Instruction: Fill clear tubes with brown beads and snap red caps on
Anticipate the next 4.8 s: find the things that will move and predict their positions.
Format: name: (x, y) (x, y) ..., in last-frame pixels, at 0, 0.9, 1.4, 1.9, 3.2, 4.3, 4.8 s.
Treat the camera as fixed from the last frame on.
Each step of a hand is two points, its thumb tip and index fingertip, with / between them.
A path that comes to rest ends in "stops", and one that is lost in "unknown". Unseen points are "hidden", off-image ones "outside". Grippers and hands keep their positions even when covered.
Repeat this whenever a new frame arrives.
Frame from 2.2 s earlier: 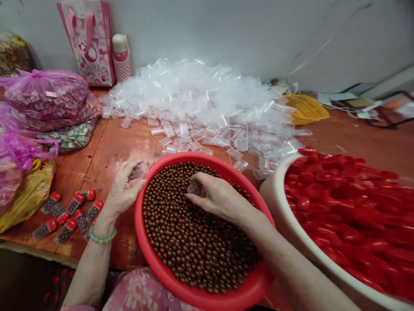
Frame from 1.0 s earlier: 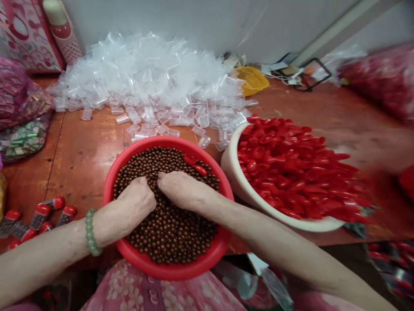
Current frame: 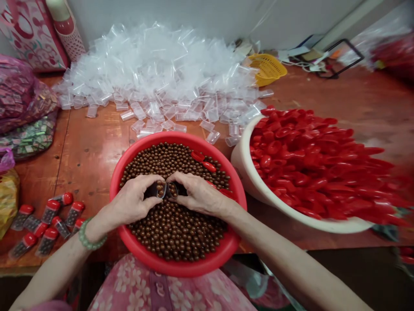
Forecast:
clear plastic tube: (159, 189) (154, 188) (154, 192) (152, 191) (147, 193) stops
red plastic cap: (199, 157) (195, 157) (168, 171) (159, 183) (147, 186) (148, 178) (147, 182)
left hand: (159, 199)/(167, 185) (168, 201)/(156, 187) (166, 201)/(159, 190) (165, 201)/(157, 190) (157, 197)/(150, 195) (151, 189)/(159, 184) (148, 190)/(156, 192)
right hand: (173, 196)/(168, 188) (202, 161)/(197, 160) (176, 170)/(168, 167) (165, 186)/(161, 186) (153, 197)/(145, 196) (141, 201)/(141, 171) (144, 200)/(135, 178)

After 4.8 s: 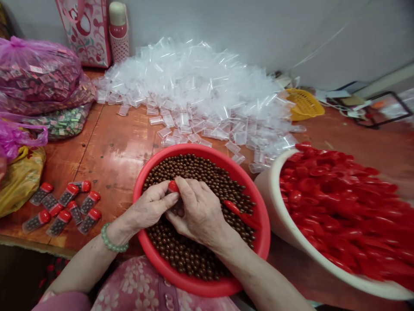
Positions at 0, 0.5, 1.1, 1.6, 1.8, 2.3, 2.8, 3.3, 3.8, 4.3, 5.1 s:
clear plastic tube: (171, 195) hidden hidden (81, 198) stops
clear plastic tube: hidden hidden (191, 199) (196, 193) (194, 196) (189, 212) (180, 200) (178, 200) (175, 197) (174, 197) (171, 193)
red plastic cap: (173, 186) (136, 197) (105, 193) (90, 191) stops
red plastic cap: (234, 209) (234, 209) hidden hidden hidden hidden (229, 208) (202, 194) (190, 194) (182, 191) (195, 198)
left hand: (183, 194)/(186, 197) (139, 183)/(144, 184) (124, 192)/(126, 178) (180, 202)/(181, 188) (183, 208)/(185, 182) (203, 228)/(204, 214) (190, 220)/(187, 198) (190, 212)/(187, 198) (190, 208)/(184, 197) (191, 208)/(186, 197) (184, 202)/(180, 190)
right hand: (170, 202)/(169, 179) (182, 207)/(181, 179) (191, 211)/(187, 194) (194, 203)/(194, 187) (192, 207)/(191, 190) (205, 235)/(193, 204) (224, 208)/(218, 202) (201, 197)/(192, 185) (195, 198)/(191, 199) (186, 192)/(180, 194) (201, 199)/(196, 202)

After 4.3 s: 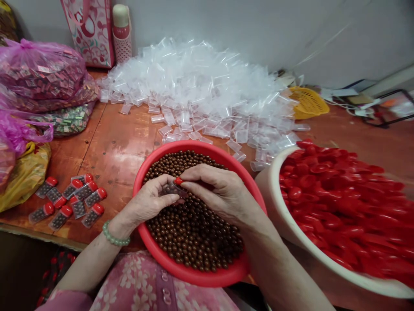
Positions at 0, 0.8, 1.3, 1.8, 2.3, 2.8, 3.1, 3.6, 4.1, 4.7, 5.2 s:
clear plastic tube: (172, 189) (169, 186) (168, 183) (173, 183) (168, 182) (176, 186) (182, 190) (180, 192) (177, 190) (177, 192) (175, 194)
red plastic cap: (179, 181) (191, 189) (210, 173) (196, 179) (182, 186) (197, 174) (207, 171) (207, 185) (215, 193) (185, 184) (180, 186)
left hand: (188, 199)/(183, 189) (181, 193)/(178, 183) (184, 199)/(177, 179) (193, 191)/(179, 182) (189, 190)/(176, 180) (195, 194)/(187, 186) (196, 198)/(191, 193) (199, 202)/(195, 191) (190, 198)/(189, 193) (195, 202)/(196, 190) (196, 203)/(188, 196)
right hand: (183, 183)/(177, 185) (197, 191)/(193, 194) (207, 170)/(210, 156) (200, 175)/(204, 167) (188, 193)/(174, 179) (196, 179)/(190, 166) (205, 176)/(201, 163) (205, 187)/(198, 175) (215, 197)/(203, 190) (185, 187)/(180, 177) (173, 206)/(175, 182)

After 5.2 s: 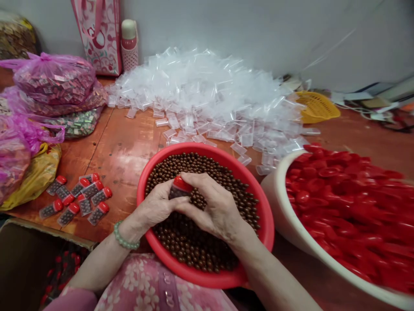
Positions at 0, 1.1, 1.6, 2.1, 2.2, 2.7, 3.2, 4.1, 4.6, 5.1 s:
red plastic cap: (183, 183) hidden (80, 241) hidden hidden hidden hidden hidden hidden hidden
clear plastic tube: hidden hidden hidden hidden hidden hidden hidden (207, 174) (207, 181) (206, 187)
left hand: (199, 200)/(191, 194) (185, 185)/(185, 202) (98, 219)/(110, 238) unknown
right hand: (177, 203)/(178, 180) (178, 209)/(186, 187) (192, 198)/(187, 181) (235, 175)/(233, 168) (234, 174)/(231, 167) (225, 155)/(221, 152) (223, 159)/(217, 157) (214, 179)/(207, 173) (215, 181)/(200, 178) (214, 180)/(208, 187)

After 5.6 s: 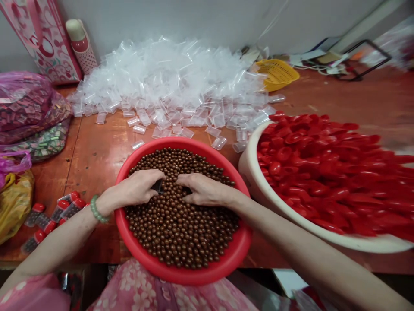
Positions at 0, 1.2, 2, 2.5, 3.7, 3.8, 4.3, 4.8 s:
clear plastic tube: (157, 184) hidden (178, 185) (172, 181) (168, 182) (168, 184) (166, 180) (161, 182)
clear plastic tube: (186, 189) (184, 185) (192, 184) (188, 186) stops
handful of red caps: hidden hidden hidden hidden (278, 158) (278, 158) (330, 155) (195, 171)
left hand: (156, 190)/(164, 185) (150, 188)/(151, 192) (180, 199)/(188, 180) (178, 196)/(180, 174) (179, 195)/(176, 178) (179, 196)/(176, 179) (175, 191)/(173, 173) (164, 186)/(171, 172)
right hand: (187, 196)/(181, 196) (182, 194)/(175, 179) (190, 192)/(185, 182) (188, 195)/(186, 186) (263, 168)/(265, 153) (266, 167)/(267, 154) (300, 157)/(297, 148) (192, 180)/(181, 167)

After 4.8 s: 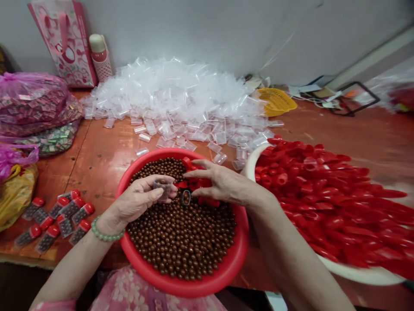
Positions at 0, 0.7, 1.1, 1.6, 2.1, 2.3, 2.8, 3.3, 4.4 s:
clear plastic tube: (164, 188) (161, 193) (155, 183) (147, 186) (147, 180) (147, 182) (148, 183) (155, 186) (160, 189)
red plastic cap: hidden hidden hidden hidden (191, 186) (186, 184) (163, 181) (171, 179) (158, 181)
left hand: (167, 192)/(174, 180) (175, 203)/(178, 196) (166, 190)/(168, 182) (155, 179)/(156, 182) (162, 185)/(161, 178) (165, 188)/(163, 182) (166, 188)/(160, 183) (169, 195)/(165, 184) (165, 195)/(169, 191)
right hand: (192, 191)/(183, 177) (169, 200)/(172, 196) (168, 213)/(176, 209) (189, 171)/(189, 173) (183, 168)/(182, 167) (179, 166)/(183, 165) (166, 173)/(164, 172) (173, 179)/(170, 172) (160, 184)/(160, 184)

